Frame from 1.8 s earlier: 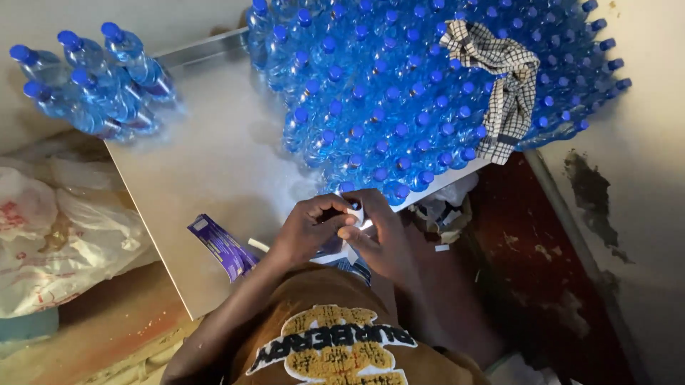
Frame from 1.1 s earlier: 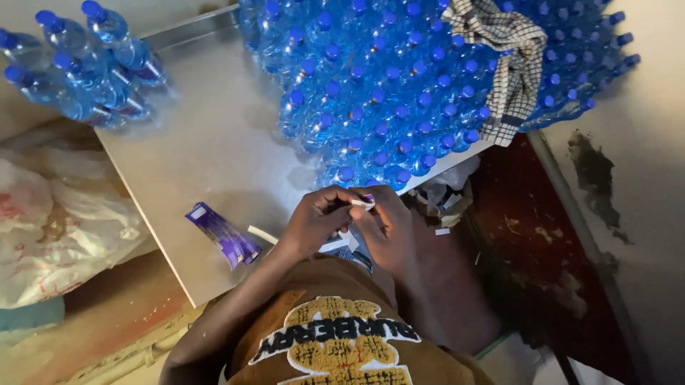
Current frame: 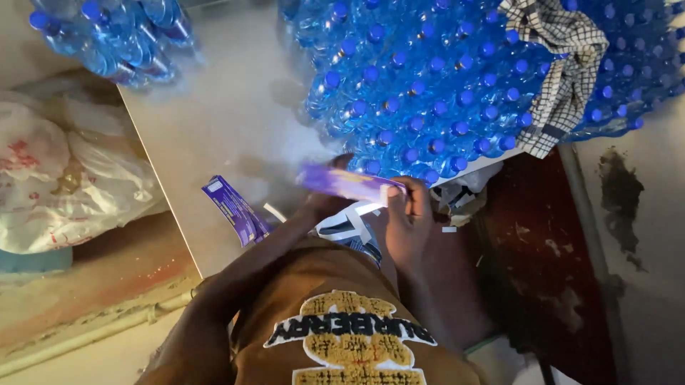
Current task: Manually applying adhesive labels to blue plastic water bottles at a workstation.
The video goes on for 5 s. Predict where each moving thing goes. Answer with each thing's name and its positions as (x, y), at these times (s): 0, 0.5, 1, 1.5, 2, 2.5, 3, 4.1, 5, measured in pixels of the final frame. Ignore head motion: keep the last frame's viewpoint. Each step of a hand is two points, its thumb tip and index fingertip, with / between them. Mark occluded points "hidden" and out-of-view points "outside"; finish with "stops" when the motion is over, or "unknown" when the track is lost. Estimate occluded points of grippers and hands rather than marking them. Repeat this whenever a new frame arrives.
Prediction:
blue plastic water bottle: hidden (277, 149) (268, 151) (268, 151) (268, 151) (268, 151) (266, 153) (262, 157) (298, 135)
purple adhesive label: (348, 184) (297, 170) (260, 173) (268, 178) (267, 175) (266, 175) (265, 178) (254, 180) (281, 182)
left hand: (362, 190)/(353, 153) (292, 156)/(272, 158) (254, 168)/(252, 171) (257, 177)/(255, 183) (256, 175)/(255, 181) (257, 174)/(256, 178) (252, 174)/(250, 181) (244, 186)/(237, 181) (287, 168)/(270, 160)
right hand: (391, 189)/(393, 182) (317, 163)/(318, 161) (287, 169)/(289, 173) (297, 166)/(301, 175) (300, 163)/(303, 173) (296, 160)/(299, 170) (287, 166)/(289, 175) (247, 142)/(264, 146) (333, 108)/(277, 101)

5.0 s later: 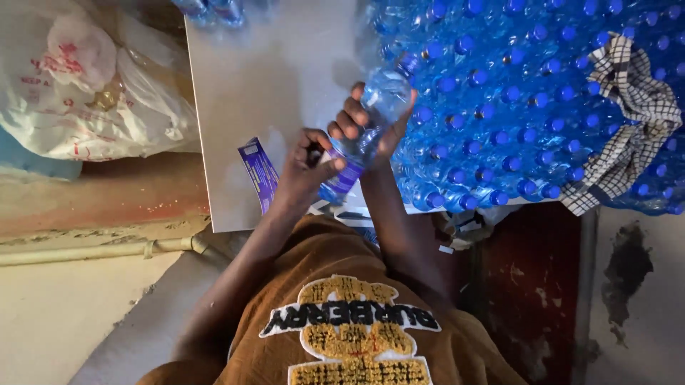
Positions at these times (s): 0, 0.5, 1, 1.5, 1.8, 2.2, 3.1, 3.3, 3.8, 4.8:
blue plastic water bottle: (366, 130) (369, 129) (314, 77) outside outside stops
purple adhesive label: (342, 174) (349, 173) (294, 93) hidden hidden hidden (259, 16) stops
purple adhesive label: hidden hidden hidden hidden hidden (258, 179) (331, 150) (357, 149) (393, 177) (397, 201)
left hand: (348, 161)/(331, 147) (345, 153)/(331, 144) (264, 125)/(258, 121) (225, 158)/(210, 156) (229, 169)/(225, 166) (250, 175)/(247, 176) (324, 152)/(315, 131) (351, 158)/(342, 137) (382, 161)/(376, 159) (400, 192)/(399, 192)
right hand: (411, 115)/(359, 91) (409, 104)/(357, 86) (302, 81)/(316, 67) outside (256, 28)/(272, 1) (250, 173)/(263, 162) (342, 153)/(339, 128) (373, 156)/(363, 156) (420, 173)/(413, 179) (418, 202)/(423, 183)

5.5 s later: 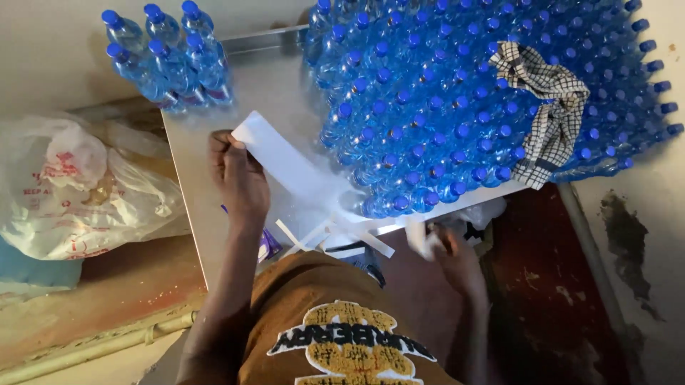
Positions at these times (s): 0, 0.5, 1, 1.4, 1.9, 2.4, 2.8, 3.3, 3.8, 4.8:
blue plastic water bottle: hidden hidden hidden hidden hidden (372, 175) (310, 186) (286, 177) stops
purple adhesive label: (287, 163) (366, 202) (369, 216) (376, 210) (483, 219) (584, 241) (303, 185) (292, 186) (287, 204) (281, 195)
left hand: (242, 143)/(239, 148) (355, 185)/(355, 180) (380, 197)/(378, 187) (363, 186)/(365, 184) (342, 179)/(347, 184) (390, 223)/(380, 193) (318, 209)/(314, 192) (281, 190)/(278, 183) (272, 195)/(272, 205) (271, 187)/(269, 196)
right hand: (430, 240)/(436, 231) (374, 211)/(374, 187) (383, 202)/(375, 200) (422, 227)/(427, 200) (543, 246)/(557, 236) (599, 283)/(586, 273) (336, 191)/(335, 179) (310, 190)/(312, 176) (316, 196)/(318, 204) (310, 184)/(313, 196)

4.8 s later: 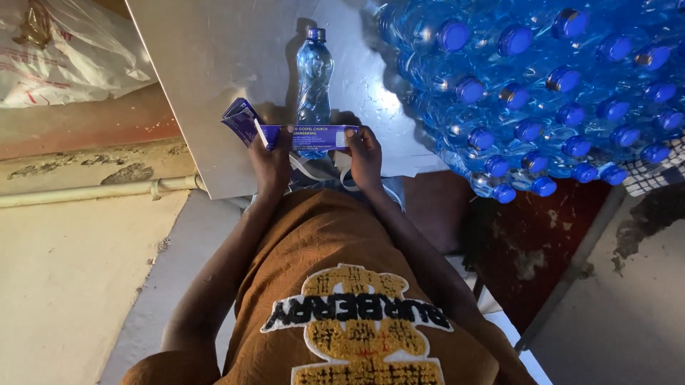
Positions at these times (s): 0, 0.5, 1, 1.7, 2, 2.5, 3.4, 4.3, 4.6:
blue plastic water bottle: (314, 92) (314, 92) (307, 96) (286, 94) (295, 96) (318, 98) (448, 261) (309, 97) (177, 12)
purple adhesive label: (306, 137) (305, 137) (299, 137) (287, 137) (290, 139) (282, 178) outside hidden hidden
left hand: (294, 124)/(290, 138) (291, 125)/(288, 136) (276, 117)/(276, 127) (265, 120)/(274, 120) (265, 123)/(270, 120) (291, 135)/(281, 150) (397, 293)/(369, 271) (308, 97)/(285, 65) (216, 25)/outside
right hand: (349, 128)/(349, 144) (345, 127)/(346, 141) (326, 125)/(323, 132) (295, 134)/(289, 121) (297, 119)/(299, 93) (337, 52)/(298, 57) (511, 224)/(446, 197) (276, 138)/(306, 56) (290, 114)/(311, 52)

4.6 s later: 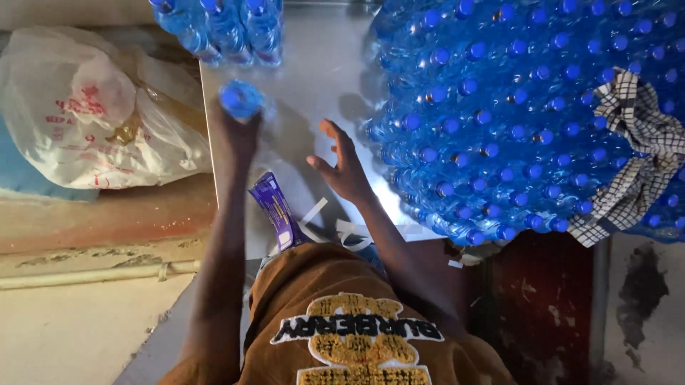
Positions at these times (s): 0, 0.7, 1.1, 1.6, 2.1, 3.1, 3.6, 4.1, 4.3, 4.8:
blue plastic water bottle: (242, 103) (197, 57) (195, 58) (203, 60) stops
purple adhesive label: hidden hidden (276, 207) (276, 212) (290, 204) (373, 218) (373, 211) (389, 214) (384, 208) (408, 251)
white label backing paper: hidden hidden hidden hidden hidden hidden hidden (395, 200) (429, 200) (491, 283)
left hand: (261, 115)/(231, 94) (213, 80)/(177, 46) (230, 70)/(205, 43) (233, 101)/(172, 66) (271, 173)/(277, 160) (374, 201)/(371, 200) (368, 189)/(366, 188) (398, 208)/(384, 191) (382, 183)/(375, 183) (418, 248)/(423, 230)
right hand: (307, 160)/(323, 124) (284, 190)/(287, 165) (270, 190)/(280, 180) (272, 191)/(269, 189) (308, 184)/(302, 183) (398, 215)/(387, 211) (398, 214)/(390, 215) (406, 209)/(396, 218) (444, 214)/(447, 210) (511, 292)/(509, 292)

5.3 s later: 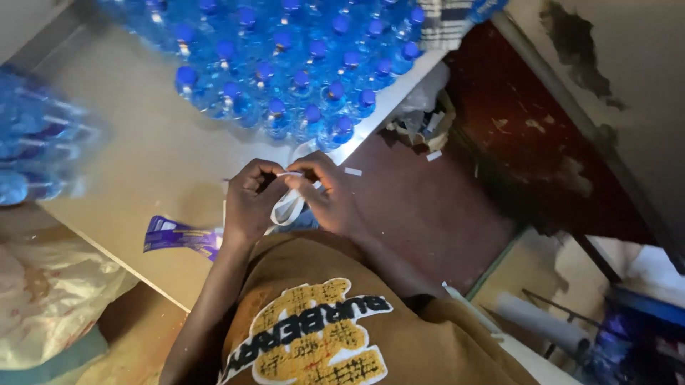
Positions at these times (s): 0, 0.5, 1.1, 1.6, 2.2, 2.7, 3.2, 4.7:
blue plastic water bottle: hidden hidden hidden (185, 94) (158, 137) (66, 91) stops
purple adhesive label: (290, 190) (249, 154) (253, 135) (271, 174) (205, 154) (204, 171) (190, 164) (169, 174)
left hand: (284, 176)/(280, 175) (223, 159)/(225, 160) (276, 173)/(255, 162) (228, 117)/(182, 93) (207, 165)/(198, 162) (207, 183)/(184, 172) (221, 189)/(202, 178) (160, 174)/(161, 179)
right hand: (295, 176)/(291, 166) (326, 163)/(321, 165) (286, 163)/(286, 157) (306, 170)/(301, 162) (215, 142)/(219, 133) (218, 159)/(223, 151) (205, 153)/(212, 146) (247, 173)/(246, 166)

